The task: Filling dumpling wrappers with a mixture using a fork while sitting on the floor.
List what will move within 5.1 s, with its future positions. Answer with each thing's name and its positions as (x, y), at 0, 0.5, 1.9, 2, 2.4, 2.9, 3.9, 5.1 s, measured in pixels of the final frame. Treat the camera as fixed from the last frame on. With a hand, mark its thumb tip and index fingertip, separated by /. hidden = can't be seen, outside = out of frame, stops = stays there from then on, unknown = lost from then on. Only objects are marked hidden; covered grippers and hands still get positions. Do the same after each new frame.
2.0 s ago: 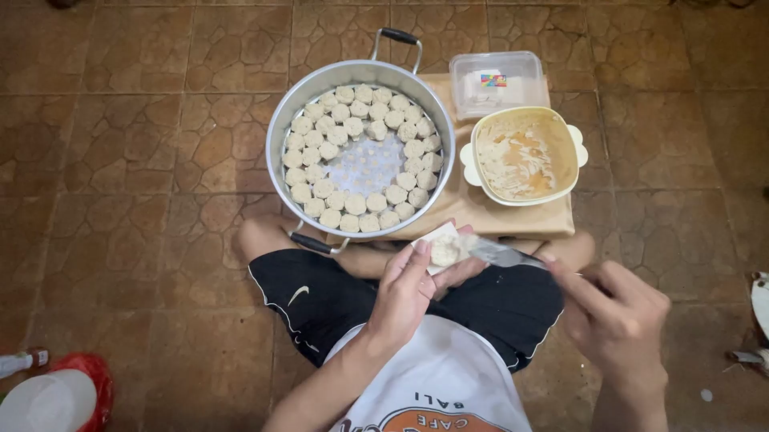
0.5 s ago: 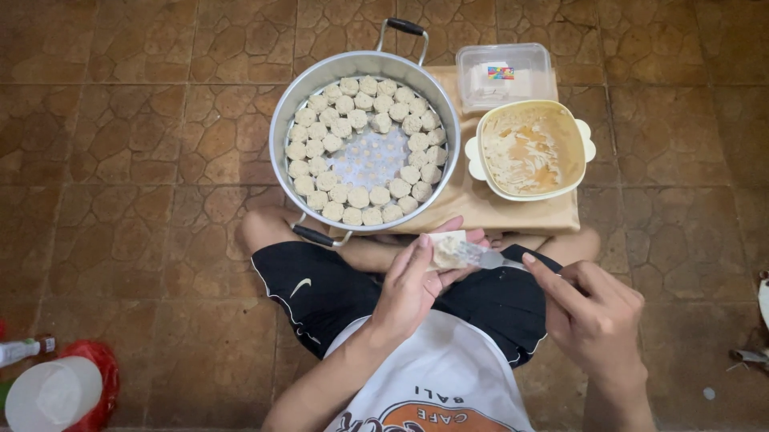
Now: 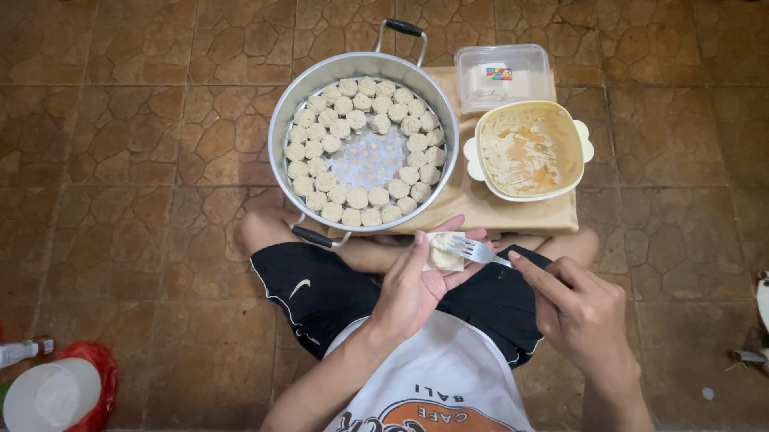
metal fork with black handle: (495, 258) (502, 262) (509, 261) (499, 262) (495, 257) (490, 259) (476, 271) (475, 276)
dumpling wrapper with filling: (445, 251) (447, 253) (436, 246) (435, 246) (433, 240) (430, 244) (421, 255) (407, 261)
left hand: (422, 234)/(462, 218) (428, 241)/(459, 220) (419, 241)/(445, 218) (419, 240)/(445, 217) (417, 237)/(441, 211) (389, 229)/(439, 214) (394, 230)/(422, 238) (399, 233)/(405, 210)
right hand: (542, 279)/(514, 255) (548, 281)/(528, 259) (555, 278)/(533, 258) (549, 280)/(524, 258) (547, 277)/(518, 252) (538, 273)/(514, 252) (522, 280)/(496, 263) (522, 287)/(496, 267)

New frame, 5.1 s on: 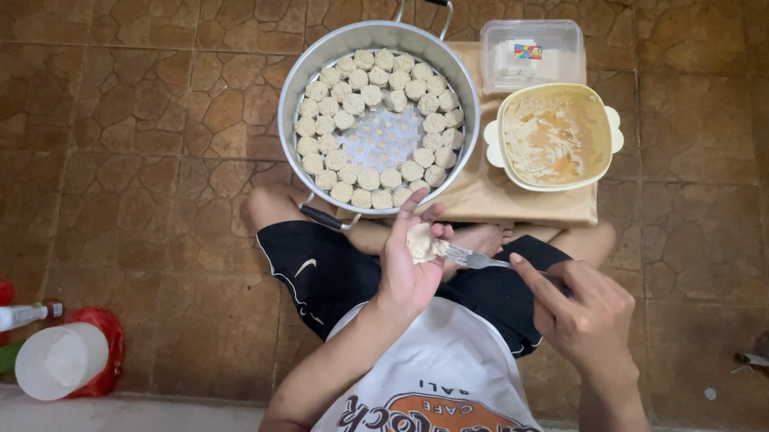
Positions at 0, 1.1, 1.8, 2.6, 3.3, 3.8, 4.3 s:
left hand: (415, 213)/(422, 189) (422, 214)/(443, 206) (418, 223)/(433, 196) (420, 211)/(436, 204) (419, 221)/(428, 190) (415, 218)/(418, 206) (424, 217)/(450, 209)
right hand: (542, 277)/(517, 255) (524, 281)/(499, 256) (530, 284)/(504, 259) (526, 279)/(501, 255) (531, 280)/(506, 258) (542, 289)/(514, 265) (535, 278)/(509, 254)

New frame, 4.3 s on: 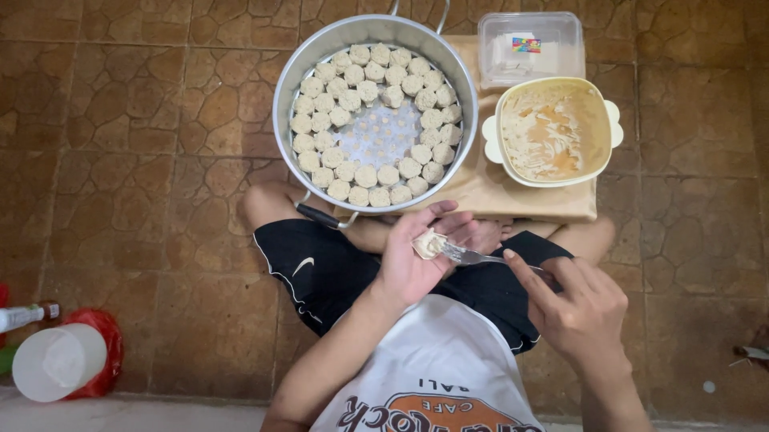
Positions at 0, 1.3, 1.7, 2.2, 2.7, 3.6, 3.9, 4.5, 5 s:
metal fork with black handle: (487, 259) (493, 262) (489, 268) (493, 254) (568, 210) (571, 110) (575, 115) (573, 121) (571, 125)
dumpling wrapper with filling: (428, 245) (431, 248) (427, 249) (433, 240) (438, 233) (475, 183) stops
left hand: (423, 212)/(450, 203) (428, 217)/(438, 204) (420, 217)/(425, 203) (425, 210)/(445, 207) (434, 205)/(450, 201) (472, 156)/(498, 159) stops
right hand: (536, 273)/(510, 248) (543, 280)/(515, 255) (537, 285)/(510, 261) (537, 274)/(516, 249) (619, 233)/(618, 233) (582, 110)/(589, 121) (587, 110)/(593, 124) (580, 112)/(593, 124) (576, 121)/(587, 128)

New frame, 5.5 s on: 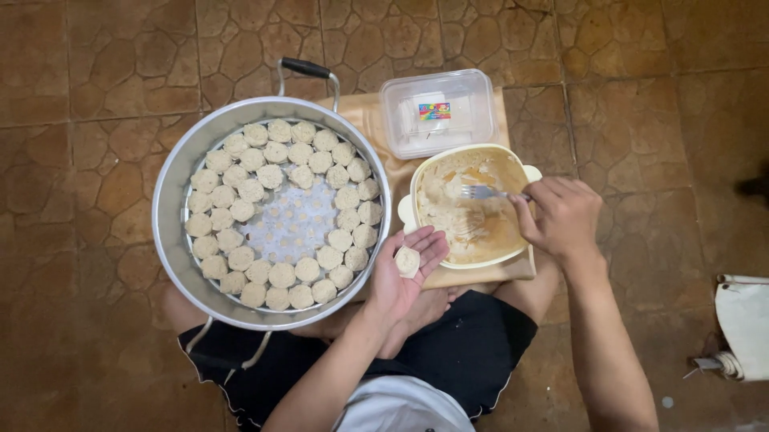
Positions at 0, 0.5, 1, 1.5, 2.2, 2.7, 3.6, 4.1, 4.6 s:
metal fork with black handle: (505, 194) (461, 297) (433, 357) (421, 373) (420, 383) (425, 386) (419, 391) (415, 378) (421, 386)
dumpling wrapper with filling: (407, 260) (401, 288) (377, 325) (363, 350) (356, 355) (367, 356) (356, 368) (362, 352) (358, 357)
left hand: (400, 231)/(429, 227) (392, 260)/(415, 240) (358, 294)/(386, 270) (346, 322)/(357, 297) (333, 330)/(359, 302) (357, 334)/(362, 300) (345, 343)/(370, 320) (347, 330)/(357, 305) (348, 332)/(357, 308)
right hand: (515, 194)/(527, 200) (485, 301)/(491, 305) (452, 364)/(451, 356) (445, 377)/(443, 371) (459, 382)/(440, 376) (452, 390)/(458, 387) (448, 398)/(448, 403) (463, 406)/(433, 383) (463, 405)/(441, 388)

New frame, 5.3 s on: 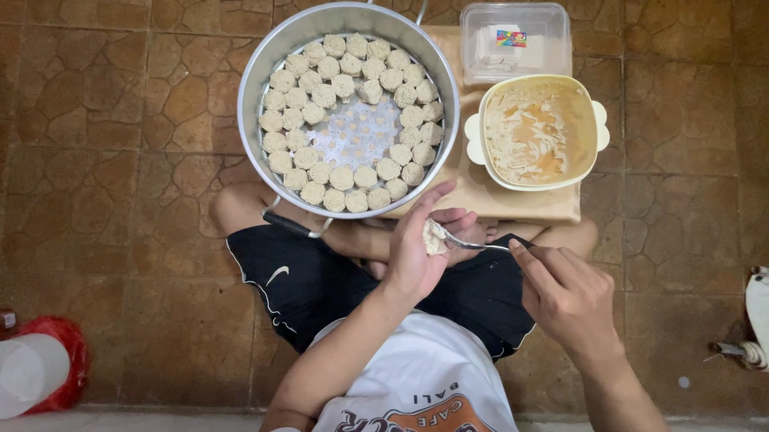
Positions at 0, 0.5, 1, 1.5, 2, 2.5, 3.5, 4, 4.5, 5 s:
metal fork with black handle: (488, 247) (493, 251) (495, 248) (491, 252) (490, 251) (489, 254) (500, 258) (509, 256) (510, 255) (501, 252)
left hand: (428, 203)/(447, 183) (433, 220)/(441, 185) (439, 212)/(453, 187) (429, 216)/(434, 184) (439, 211)/(450, 183) (427, 209)/(435, 181) (440, 216)/(454, 194) (441, 214)/(450, 194) (441, 216)/(452, 196) (434, 217)/(452, 182)
right hand: (533, 253)/(514, 247) (535, 269)/(517, 244) (531, 263)/(520, 244) (532, 278)/(510, 258) (531, 280)/(508, 256) (525, 283)/(505, 257) (544, 274)/(526, 254) (558, 278)/(537, 253) (552, 277)/(534, 254) (544, 283)/(523, 259)

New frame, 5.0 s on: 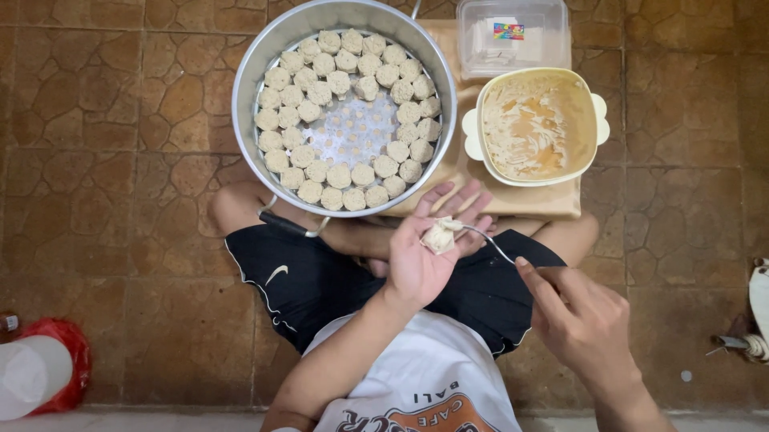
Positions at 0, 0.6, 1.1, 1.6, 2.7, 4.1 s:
left hand: (433, 217)/(452, 181) (423, 204)/(437, 183) (421, 206)/(431, 184) (439, 220)/(446, 192) (430, 202)/(451, 187) (431, 210)/(443, 192)
right hand: (544, 282)/(523, 259) (533, 298)/(504, 262) (545, 286)/(522, 259) (543, 287)/(522, 259) (539, 286)/(524, 261) (540, 282)/(518, 258)

